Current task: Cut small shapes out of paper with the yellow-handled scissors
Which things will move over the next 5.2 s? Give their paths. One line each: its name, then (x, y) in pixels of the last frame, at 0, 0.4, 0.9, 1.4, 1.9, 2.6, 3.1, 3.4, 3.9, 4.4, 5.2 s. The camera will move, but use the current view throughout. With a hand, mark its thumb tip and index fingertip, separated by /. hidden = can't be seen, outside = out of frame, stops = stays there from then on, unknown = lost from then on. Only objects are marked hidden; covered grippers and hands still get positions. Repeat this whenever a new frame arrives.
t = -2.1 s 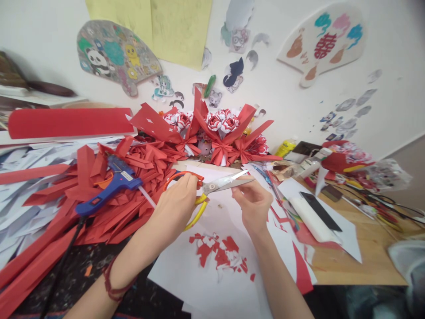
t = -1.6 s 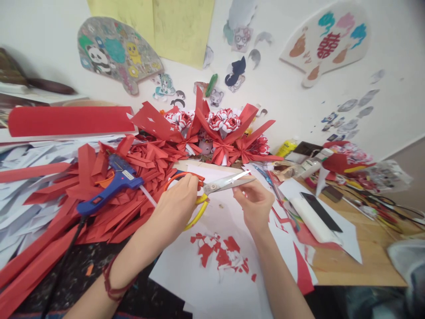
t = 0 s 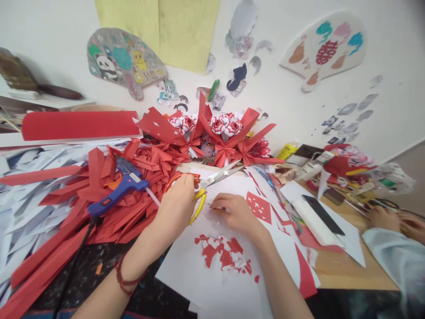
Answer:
tiny red-and-white paper piece: (211, 206) (219, 195) (230, 185) (225, 189) (217, 194) (219, 195) (221, 194) (220, 193) (222, 192) hidden hidden
left hand: (195, 191)/(194, 190) (195, 191)/(195, 189) (196, 194)/(195, 192) (206, 192)/(202, 193) (216, 199)/(211, 195) (215, 200)/(209, 195) (215, 199)/(211, 194) (215, 200)/(210, 194) (215, 195)/(208, 191) (210, 190)/(204, 188) (209, 192)/(204, 190)
right hand: (216, 210)/(210, 213) (223, 201)/(221, 195) (234, 190)/(230, 185) (228, 189)/(226, 191) (220, 193)/(220, 198) (221, 196)/(221, 197) (223, 196)/(222, 196) (222, 196)/(221, 195) (224, 193)/(224, 194) (212, 210)/(209, 206) (212, 208)/(211, 208)

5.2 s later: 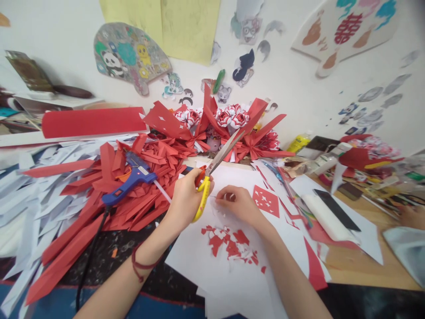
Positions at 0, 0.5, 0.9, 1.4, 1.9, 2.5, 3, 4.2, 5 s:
yellow-handled scissors: (208, 173) (207, 172) (207, 171) (200, 165) (199, 169) (204, 161) (212, 158) (211, 175) (208, 160)
small white paper piece: hidden hidden hidden hidden hidden (222, 162) (217, 166) (233, 163) (221, 168)
left hand: (214, 184)/(210, 182) (213, 183)/(207, 182) (212, 183)/(207, 182) (207, 179)/(203, 177) (206, 178)/(202, 177) (213, 170)/(207, 167) (214, 166)/(211, 165) (218, 182)/(210, 179) (221, 171)/(214, 168)
right hand: (218, 200)/(217, 200) (258, 196)/(258, 197) (258, 191)/(257, 192) (217, 185)/(217, 181) (217, 180)/(215, 183) (224, 163)/(221, 166) (219, 170)/(217, 172) (234, 168)/(234, 165) (224, 173)/(223, 164)

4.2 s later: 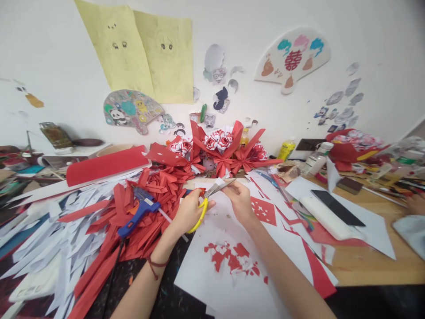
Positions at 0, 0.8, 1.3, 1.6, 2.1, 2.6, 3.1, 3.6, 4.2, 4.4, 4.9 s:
yellow-handled scissors: (206, 196) (201, 184) (195, 185) (199, 189) (197, 188) (197, 192) (201, 195) (203, 195) (211, 196) (213, 197) (202, 190)
small white paper piece: (221, 183) (213, 189) (208, 191) (210, 191) (211, 191) (219, 186) (220, 185) (220, 184) (221, 184) (222, 184) (216, 188)
left hand: (212, 202)/(206, 199) (212, 192)/(207, 189) (208, 192)/(204, 188) (211, 194)/(206, 189) (209, 194)/(204, 189) (203, 197)/(196, 192) (207, 202)/(201, 193) (210, 201)/(202, 198) (218, 201)/(209, 206) (220, 201)/(210, 209) (209, 193)/(206, 192)
right hand: (222, 188)/(223, 184) (214, 193)/(214, 185) (212, 194)/(211, 190) (212, 194)/(213, 193) (212, 195)/(214, 195) (222, 187)/(223, 185) (222, 189)/(223, 185) (223, 188)/(222, 184) (225, 185)/(225, 184) (224, 187)/(226, 186) (219, 190)/(220, 188)

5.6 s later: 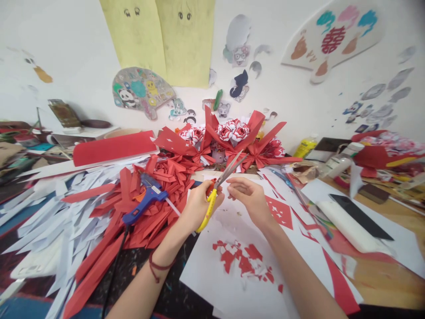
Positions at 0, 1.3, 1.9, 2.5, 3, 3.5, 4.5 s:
small white paper piece: (226, 184) (232, 179) (232, 179) (233, 179) (234, 178) (238, 176) (231, 183)
left hand: (225, 195)/(220, 192) (218, 199)/(209, 193) (220, 200)/(209, 193) (221, 200)/(208, 193) (221, 200)/(209, 193) (229, 197)/(217, 197) (226, 187)/(221, 194)
right hand: (229, 189)/(228, 182) (236, 186)/(237, 183) (236, 186)/(238, 183) (237, 186)/(237, 182) (237, 186)/(237, 179) (239, 183)/(241, 181) (235, 187)/(234, 187)

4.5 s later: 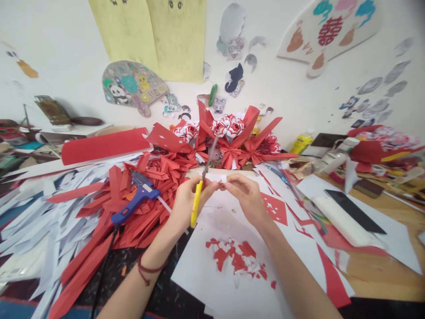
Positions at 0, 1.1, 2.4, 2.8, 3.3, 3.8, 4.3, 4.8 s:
yellow-handled scissors: (202, 179) (194, 176) (206, 189) (206, 189) (206, 189) (207, 188) (213, 189) (217, 190)
small white paper piece: (223, 180) (218, 185) (228, 178) (227, 178) (228, 178) (227, 177) (231, 174) (233, 176)
left hand: (217, 184)/(213, 191) (214, 184)/(206, 184) (213, 197)/(204, 189) (215, 198)/(204, 188) (213, 196)/(203, 189) (218, 199)/(205, 190) (221, 195)/(209, 196) (224, 197)/(211, 202)
right hand: (227, 184)/(226, 184) (220, 192)/(221, 188) (232, 187)/(232, 182) (232, 188)/(232, 182) (232, 188)/(232, 182) (231, 185)/(233, 181) (233, 180)/(232, 178) (233, 180)/(234, 179)

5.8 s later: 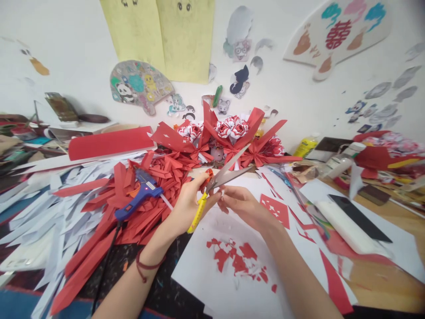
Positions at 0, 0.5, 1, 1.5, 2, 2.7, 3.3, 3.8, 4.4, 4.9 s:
yellow-handled scissors: (207, 190) (203, 184) (195, 176) (192, 175) (194, 177) (195, 178) (189, 176) stops
left hand: (223, 194)/(220, 186) (218, 189)/(214, 185) (206, 183)/(202, 180) (203, 183)/(200, 179) (205, 183)/(201, 181) (205, 184)/(202, 182) (202, 180)/(198, 179) (203, 181)/(199, 179) (205, 183)/(201, 180) (206, 184)/(202, 181)
right hand: (224, 196)/(217, 200) (224, 188)/(221, 194) (224, 202)/(217, 202) (231, 200)/(225, 198) (224, 207)/(215, 206) (234, 208)/(213, 209) (238, 202)/(223, 203) (241, 194)/(230, 189) (233, 202)/(224, 201) (230, 204)/(223, 205)

